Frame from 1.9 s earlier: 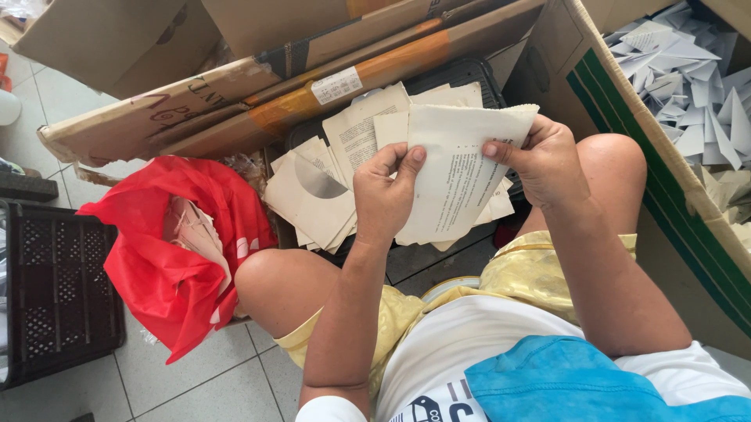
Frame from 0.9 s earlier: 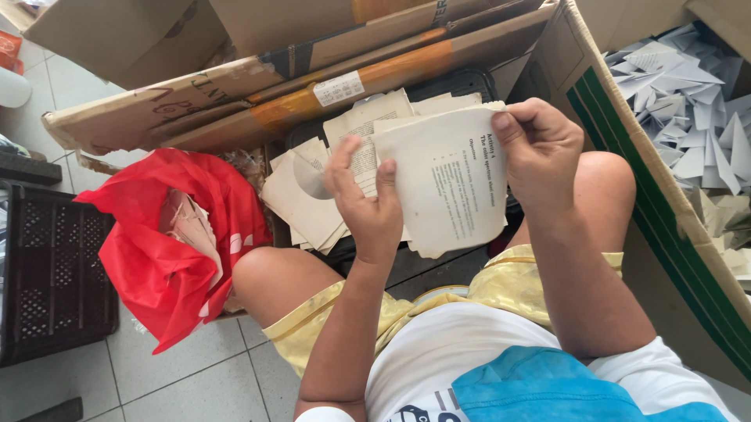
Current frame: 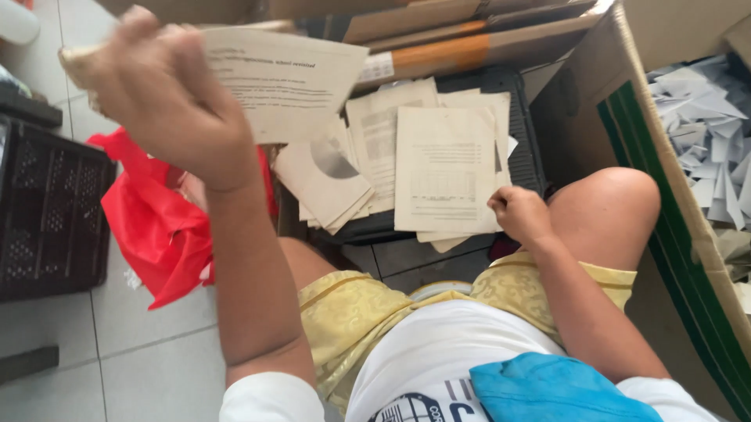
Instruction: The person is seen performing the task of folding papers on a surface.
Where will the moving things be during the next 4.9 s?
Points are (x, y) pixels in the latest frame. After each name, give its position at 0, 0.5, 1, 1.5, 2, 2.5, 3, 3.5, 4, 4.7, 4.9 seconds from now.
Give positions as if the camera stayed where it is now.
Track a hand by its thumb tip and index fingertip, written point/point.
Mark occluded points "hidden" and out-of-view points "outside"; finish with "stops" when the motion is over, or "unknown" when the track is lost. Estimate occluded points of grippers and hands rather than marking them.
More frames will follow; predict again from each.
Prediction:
folded printed page with Activity heading: (276, 84) (331, 165) (323, 162) (321, 171) stops
printed page with a table: (445, 169) (445, 169) (445, 169) (448, 152) (465, 156) (464, 181) (455, 165) (392, 89) (335, 36) (419, 101) (440, 133)
left hand: (178, 44)/(183, 40) (365, 195)/(360, 197) (384, 191)/(366, 187) (456, 200)/(455, 203) (436, 172)/(436, 174) (446, 189)/(434, 179) (435, 161)/(428, 171) (335, 40)/(335, 63) outside (302, 146)/(264, 63) (394, 175)/(391, 139)
right hand: (494, 203)/(492, 205) (463, 246)/(465, 198) (478, 221)/(475, 224) (472, 208)/(478, 205) (439, 227)/(441, 204) (465, 223)/(471, 222) (437, 214)/(437, 206) (442, 230)/(433, 203) (439, 232)/(433, 199) (507, 116)/(507, 79) (498, 101)/(501, 99)

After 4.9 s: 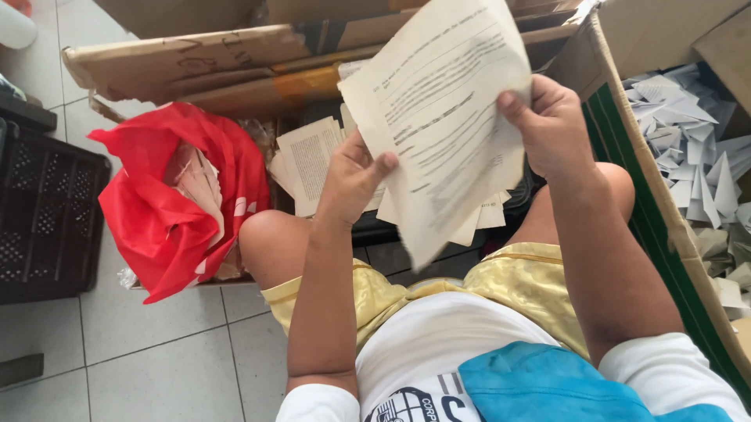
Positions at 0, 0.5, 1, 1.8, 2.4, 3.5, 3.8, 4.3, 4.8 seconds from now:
printed page with a table: (440, 123) (462, 122) (473, 177) (504, 135) (519, 138) (491, 153) (484, 164) (452, 169) (432, 197)
left hand: (400, 156)/(396, 125) (406, 135)/(401, 129) (464, 151)/(476, 165) (467, 143)/(459, 96) (464, 187)/(449, 101) (430, 189)/(430, 184) (409, 174)/(399, 192) (399, 178)/(388, 178) (394, 197)/(379, 190)
right hand: (495, 91)/(498, 90) (523, 102)/(529, 102) (507, 195)/(500, 117) (554, 156)/(617, 85) (582, 146)/(591, 140) (567, 157)/(567, 140) (543, 162)/(551, 150) (500, 151)/(512, 163) (463, 187)/(475, 183)

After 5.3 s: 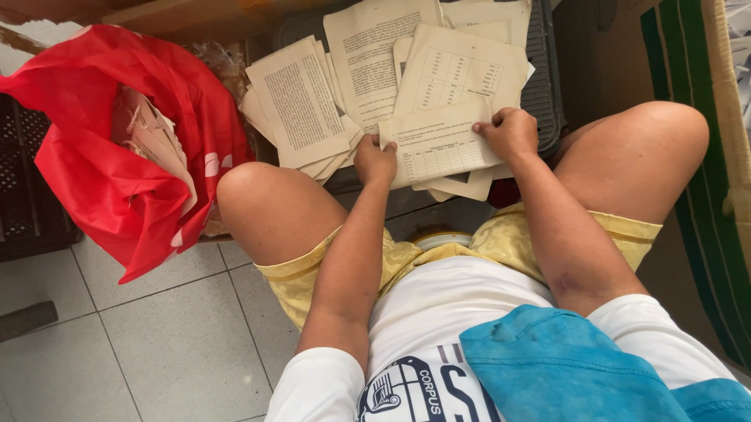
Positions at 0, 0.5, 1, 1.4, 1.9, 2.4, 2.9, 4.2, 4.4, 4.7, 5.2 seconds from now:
printed page with a table: (439, 145) (440, 144) (441, 144) (441, 144) (441, 145) (435, 144) (422, 142) stops
left hand: (392, 144)/(381, 141) (393, 145)/(382, 143) (393, 145)/(384, 144) (396, 145)/(386, 145) (395, 144)/(387, 145) (392, 144)/(383, 143) (419, 188)/(432, 161) (425, 188)/(436, 169) (416, 192)/(434, 169) (416, 181)/(427, 167) (419, 172)/(417, 172)
right hand: (476, 126)/(491, 124) (479, 124)/(492, 126) (480, 124)/(491, 124) (482, 125)/(493, 125) (479, 128)/(482, 114) (433, 158)/(436, 124) (428, 158)/(428, 122) (434, 163)/(427, 129) (430, 166)/(428, 128) (437, 199)/(430, 128) (442, 201)/(430, 129)

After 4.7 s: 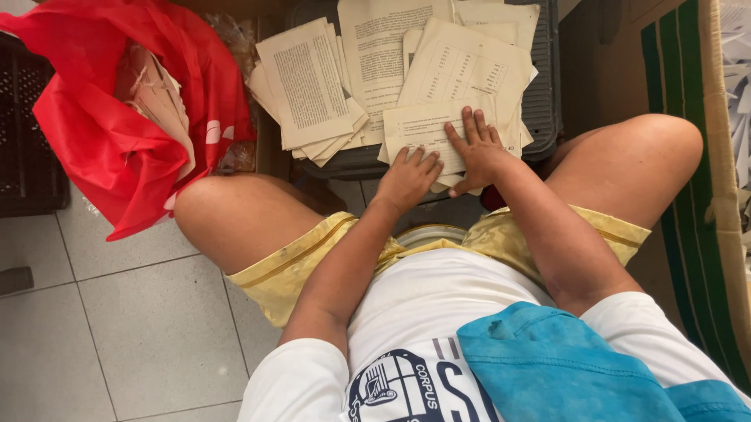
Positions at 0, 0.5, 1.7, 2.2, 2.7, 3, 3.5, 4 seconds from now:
printed page with a table: (437, 140) (438, 140) (439, 138) (464, 121) (441, 84) (297, 9) (317, 112) (323, 130)
printed page with two photos: (464, 80) (464, 80) (464, 80) (464, 80) (464, 80) (464, 80) (464, 80) (465, 110)
left hand: (428, 176)/(440, 163) (432, 168)/(430, 168) (392, 157)/(393, 158) (384, 121)/(389, 122) (331, 72)/(346, 70) (226, 68)/(181, 17) (359, 141)/(359, 138) (430, 164)/(434, 163)
right hand: (448, 196)/(447, 126) (452, 199)/(447, 127) (465, 163)/(447, 132) (568, 108)/(562, 79) (516, 70)/(513, 77) (528, 131)/(521, 122) (461, 200)/(454, 191) (478, 161)/(477, 156)

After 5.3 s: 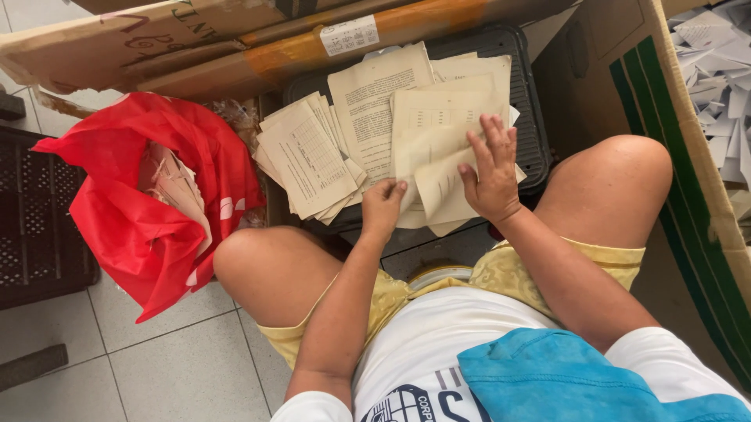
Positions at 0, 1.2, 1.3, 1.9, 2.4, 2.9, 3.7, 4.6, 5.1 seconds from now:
printed page with two photos: (440, 158) (161, 111) (202, 170) (413, 123) (454, 148) (452, 142) (449, 132) stops
left hand: (403, 182)/(405, 184) (28, 77)/outside (130, 105)/(128, 94) (181, 86)/(305, 50) (393, 160)/(397, 160) (407, 180)/(403, 182) (404, 167)/(400, 173) (407, 170)/(402, 173) (421, 167)/(429, 157)
right hand: (458, 166)/(468, 131) (422, 195)/(423, 161) (425, 147)/(433, 105) (519, 54)/(522, 34) (507, 166)/(503, 169) (501, 151)/(511, 158) (501, 141)/(507, 145) (500, 144)/(508, 145) (497, 147)/(522, 134)

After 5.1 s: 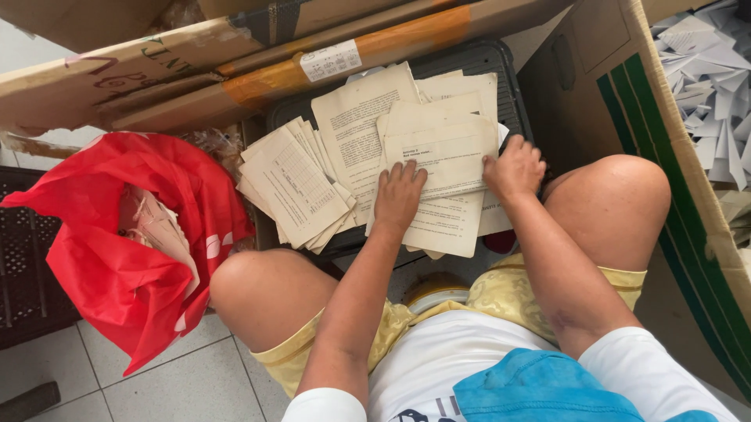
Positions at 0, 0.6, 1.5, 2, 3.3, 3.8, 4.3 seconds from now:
printed page with two photos: (439, 154) (438, 154) (427, 139) (688, 60) (623, 226) (632, 233) (618, 226)
left hand: (412, 185)/(419, 175) (405, 188)/(412, 178) (380, 128)/(375, 132) (541, 318)/(474, 61) (549, 228)/(528, 224) (557, 252)/(530, 241) (529, 246)/(518, 240)
right hand: (487, 160)/(511, 146) (434, 217)/(438, 176) (472, 149)/(460, 146) (733, 140)/(688, 114) outside outside outside

